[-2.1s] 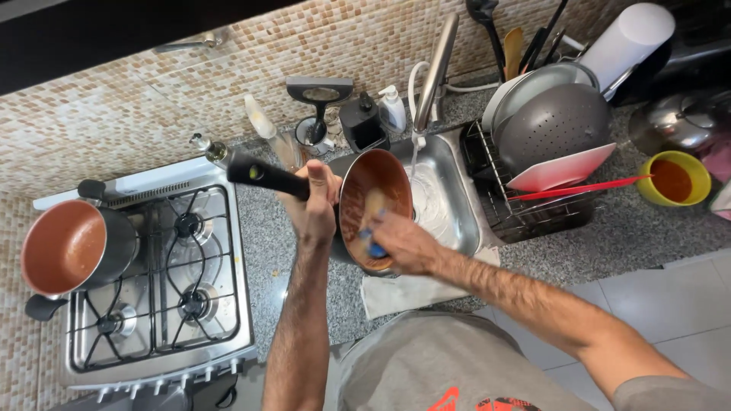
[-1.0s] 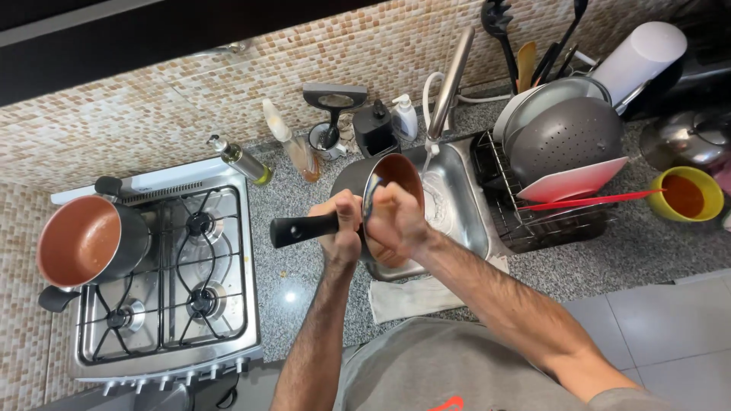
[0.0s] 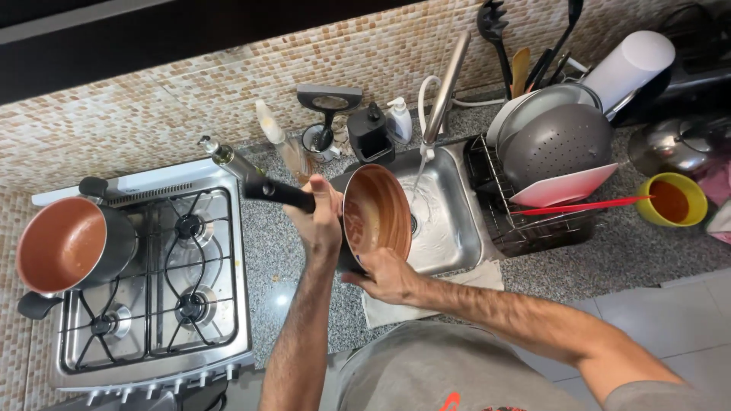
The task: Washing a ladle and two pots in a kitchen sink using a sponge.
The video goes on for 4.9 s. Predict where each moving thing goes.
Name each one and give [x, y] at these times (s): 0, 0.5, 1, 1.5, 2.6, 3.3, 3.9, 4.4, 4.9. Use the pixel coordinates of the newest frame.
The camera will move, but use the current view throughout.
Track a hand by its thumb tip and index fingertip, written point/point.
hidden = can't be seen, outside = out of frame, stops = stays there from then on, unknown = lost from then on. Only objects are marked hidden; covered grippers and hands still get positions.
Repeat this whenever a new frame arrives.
dark saucepan with copper interior and long black handle: [370, 218] [372, 205] [370, 206] [351, 183] [356, 176] [333, 169] [342, 185] [366, 203] [379, 209]
blue and yellow sponge: [376, 238] [379, 251] [359, 251] [328, 230] hidden [349, 189] [340, 236] [361, 174] [342, 211]
left hand: [311, 174]/[334, 210] [291, 275]/[299, 249] [359, 280]/[355, 273] [363, 264]/[366, 258] [368, 254]/[352, 241] [353, 252]/[341, 238] [365, 270]/[344, 253] [362, 285]/[350, 262] [375, 287]/[353, 267]
right hand: [346, 280]/[362, 279] [379, 254]/[375, 247] [375, 260]/[353, 238] [313, 257]/[317, 207] [327, 190]/[309, 187] [349, 206]/[339, 198] [341, 236]/[334, 238] [356, 194]/[352, 187] [347, 212]/[346, 213]

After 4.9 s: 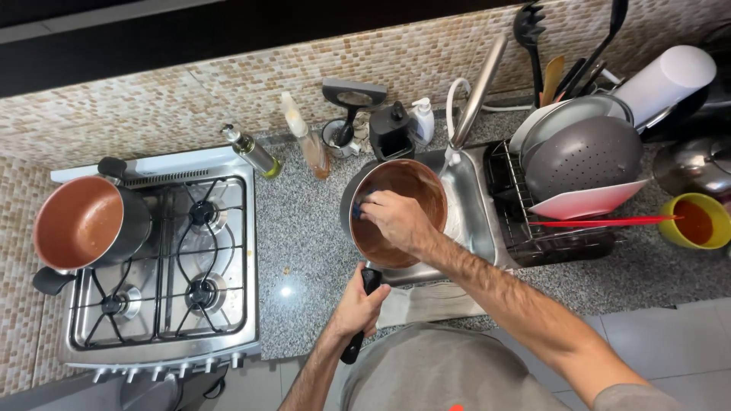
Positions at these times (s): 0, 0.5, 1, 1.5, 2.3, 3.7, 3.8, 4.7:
dark saucepan with copper interior and long black handle: [395, 212] [424, 211] [434, 203] [411, 195] [415, 196] [416, 215] [419, 218] [436, 221]
blue and yellow sponge: [359, 210] [316, 237] stops
left hand: [384, 290]/[363, 267] [414, 269]/[415, 258] [419, 257]/[411, 241] [404, 249]/[394, 233] [403, 250]/[394, 234] [411, 250]/[412, 257] [414, 251]/[415, 262] [420, 277]/[413, 265]
right hand: [365, 212]/[364, 213] [370, 226]/[368, 228] [427, 178]/[413, 182] [427, 172]/[417, 170] [422, 194]/[412, 199] [438, 222]/[447, 228] [443, 219]/[446, 227] [446, 215]/[471, 207]

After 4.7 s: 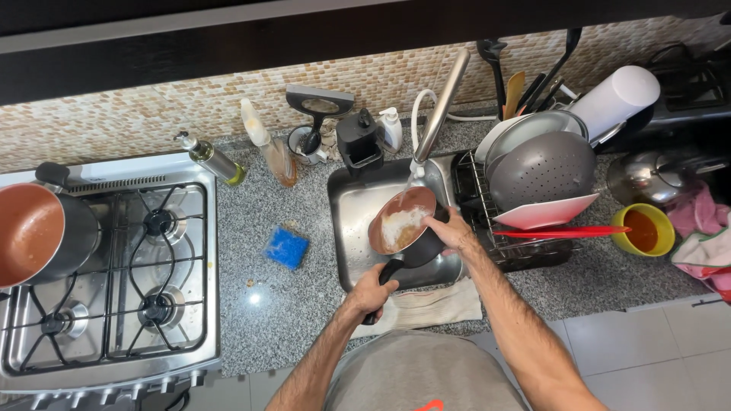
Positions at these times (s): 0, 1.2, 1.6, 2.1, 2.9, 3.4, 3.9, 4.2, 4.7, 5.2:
dark saucepan with copper interior and long black handle: [409, 226] [411, 221] [427, 203] [406, 224] [410, 220] [401, 208] [405, 199] [395, 201] [396, 206] [401, 222]
left hand: [394, 283]/[387, 271] [375, 282]/[371, 271] [380, 265]/[376, 256] [367, 274]/[355, 273] [368, 262]/[355, 263] [371, 242]/[370, 262] [367, 226]/[375, 250] [367, 234]/[380, 256] [379, 236]/[387, 260] [406, 261]/[404, 269]
right hand: [418, 220]/[442, 211] [427, 207]/[442, 198] [443, 205]/[471, 182] [436, 237]/[444, 207] [431, 216]/[441, 202] [432, 192]/[418, 184] [415, 178]/[394, 177] [419, 203]/[409, 194] [408, 231]/[427, 202] [404, 249]/[413, 258]

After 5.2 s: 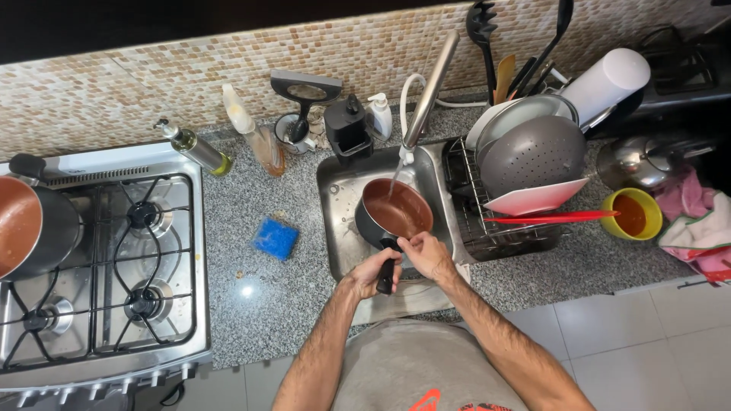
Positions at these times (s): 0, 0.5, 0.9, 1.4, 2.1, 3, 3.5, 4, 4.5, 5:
dark saucepan with copper interior and long black handle: [394, 213] [395, 197] [400, 195] [403, 197] [394, 219] [378, 183] [375, 162] [376, 165] [393, 163] [394, 171]
left hand: [400, 253]/[397, 261] [420, 274]/[411, 291] [353, 212]/[350, 224] [347, 222]/[347, 229] [367, 219]/[348, 214] [359, 202]/[327, 169] [348, 191]/[322, 143] [344, 182]/[321, 147] [359, 173]/[340, 147] [360, 176]/[343, 152]
right hand: [398, 240]/[407, 249] [413, 241]/[416, 245] [422, 233]/[422, 234] [429, 234]/[427, 234] [431, 253]/[424, 259] [411, 234]/[416, 214] [401, 209]/[409, 195] [413, 193]/[418, 191] [375, 231]/[363, 191] [383, 234]/[387, 194]

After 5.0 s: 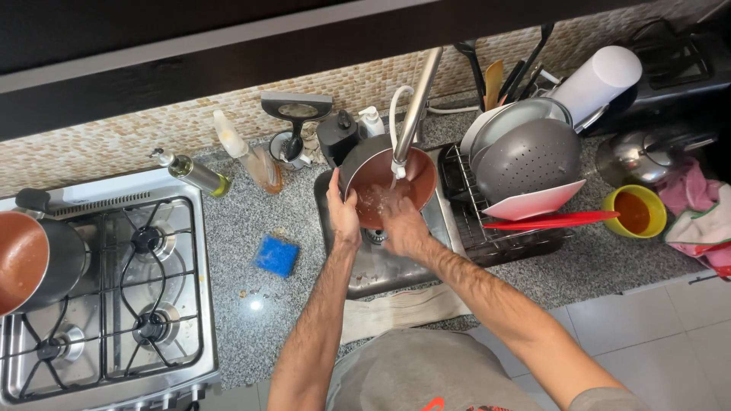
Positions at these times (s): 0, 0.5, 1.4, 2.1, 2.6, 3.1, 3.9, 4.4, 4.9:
dark saucepan with copper interior and long black handle: [387, 183] [383, 185] [360, 206] [412, 252] [439, 212] [539, 152] [573, 156] [563, 154] [566, 156]
left hand: [354, 190]/[336, 167] [349, 194]/[331, 171] [338, 216]/[315, 211] [396, 281]/[402, 220] [434, 254]/[422, 176] [531, 171]/[495, 95] [575, 152]/[518, 124] [545, 150]/[503, 131] [495, 163]/[476, 153]
right hand: [380, 245]/[382, 205] [400, 236]/[398, 192] [419, 243]/[404, 215] [446, 236]/[456, 224] [513, 134]/[549, 95] [575, 157]/[587, 113] [591, 142]/[609, 110] [580, 145]/[613, 110] [592, 147]/[627, 119]

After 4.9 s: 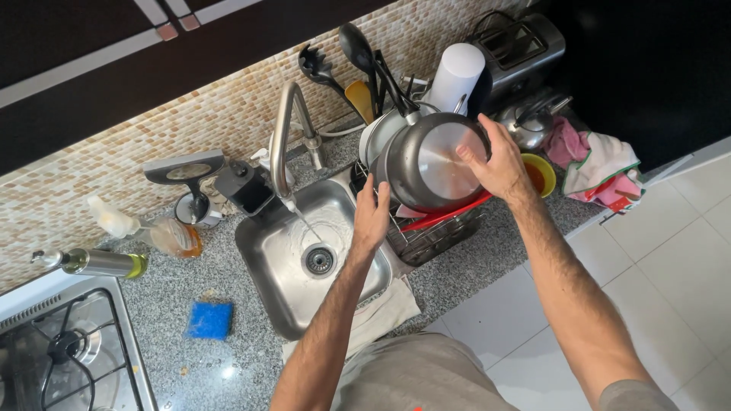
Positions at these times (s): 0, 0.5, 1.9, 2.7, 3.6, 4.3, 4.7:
blue and yellow sponge: [210, 320] [210, 320] [218, 334] [204, 331] stops
two-handled dark pot with copper interior: outside outside outside outside [158, 253] [192, 262] [220, 310]
left hand: [383, 185]/[370, 178] [298, 289]/[289, 271] outside [280, 322]/[284, 325] [237, 252]/[243, 256] [220, 268]/[223, 271] [243, 296]/[248, 297]
right hand: [457, 148]/[479, 117] [360, 242]/[333, 213] [223, 373]/[202, 332] [366, 254]/[362, 242] [348, 199]/[341, 188] [353, 217]/[353, 216] [374, 238]/[375, 234]

